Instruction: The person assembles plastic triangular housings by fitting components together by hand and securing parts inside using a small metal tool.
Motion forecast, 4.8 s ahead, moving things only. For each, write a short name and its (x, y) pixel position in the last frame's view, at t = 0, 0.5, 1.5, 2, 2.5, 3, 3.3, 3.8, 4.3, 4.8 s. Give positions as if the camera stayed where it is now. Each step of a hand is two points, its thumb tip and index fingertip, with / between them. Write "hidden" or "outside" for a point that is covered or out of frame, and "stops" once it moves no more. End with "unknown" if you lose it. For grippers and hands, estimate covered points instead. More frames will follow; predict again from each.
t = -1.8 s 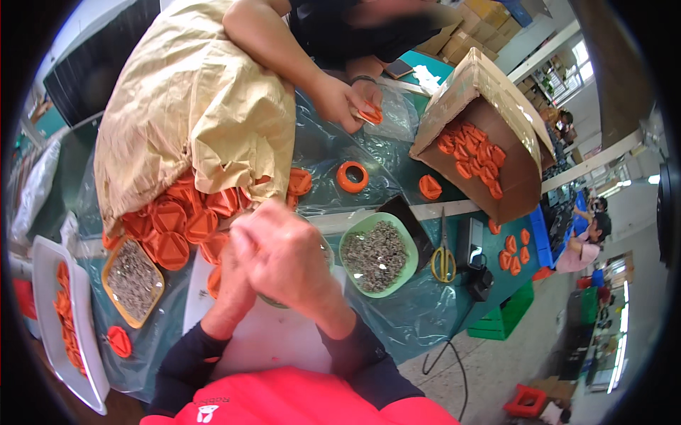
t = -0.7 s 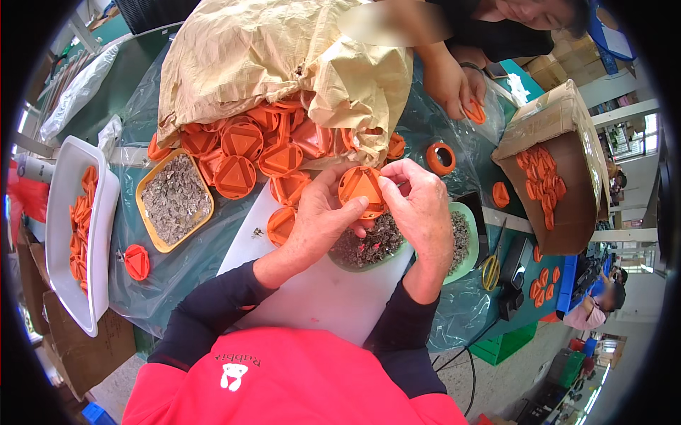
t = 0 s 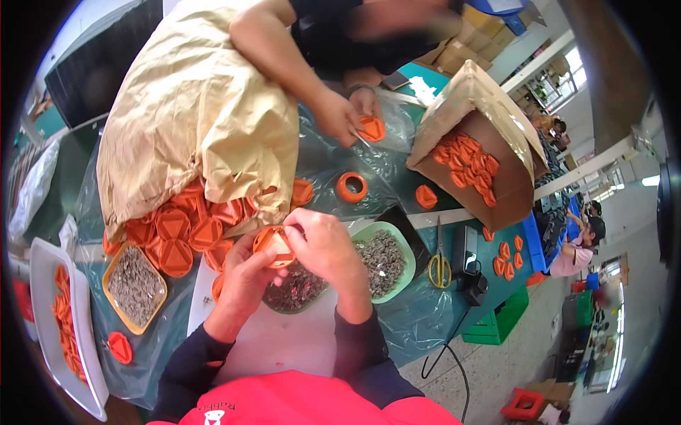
orange round plastic housing with triangular recess: (276, 246) (285, 237) (288, 241) (280, 244) (274, 248) (273, 244) (271, 247) (270, 250) (277, 241) (270, 239)
left hand: (274, 249)/(281, 230) (280, 235)/(288, 224) (285, 241)/(290, 226) (283, 246)/(281, 221) (279, 245)/(277, 223) (279, 244)/(277, 219) (276, 248)/(277, 223) (274, 251)/(276, 222) (277, 240)/(272, 214) (276, 241)/(267, 217)
right hand: (294, 224)/(297, 224) (305, 213)/(304, 214) (305, 218)/(305, 216) (293, 220)/(297, 218) (284, 225)/(290, 220) (285, 222)/(291, 221) (283, 225)/(289, 224) (283, 229)/(288, 226) (288, 218)/(292, 220) (286, 219)/(287, 219)

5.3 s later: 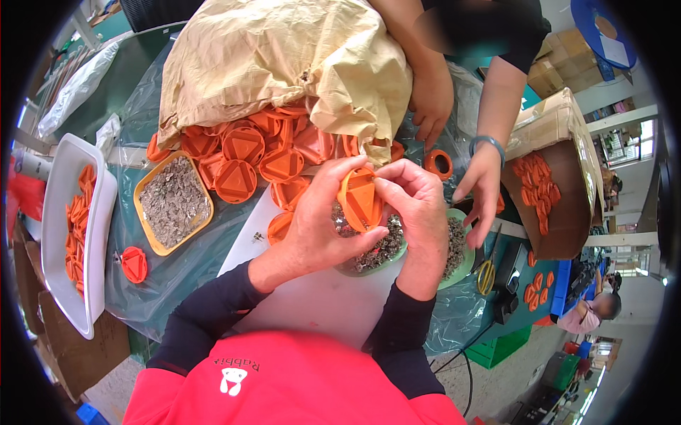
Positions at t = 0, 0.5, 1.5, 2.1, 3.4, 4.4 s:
orange round plastic housing with triangular recess: (361, 199) (360, 192) (359, 196) (367, 193) (256, 259) (251, 280)
small thin metal tool: hidden hidden hidden (440, 171) (297, 261) (259, 268)
left hand: (383, 232)/(367, 158) (390, 220)/(362, 158) (386, 223)/(365, 169) (395, 231)/(378, 157) (276, 290)/(261, 225) (265, 299)/(258, 253)
right hand: (383, 178)/(380, 177) (403, 168)/(398, 167) (415, 183)/(416, 180) (430, 178)/(438, 172) (321, 273)/(317, 254) (293, 286)/(278, 264)

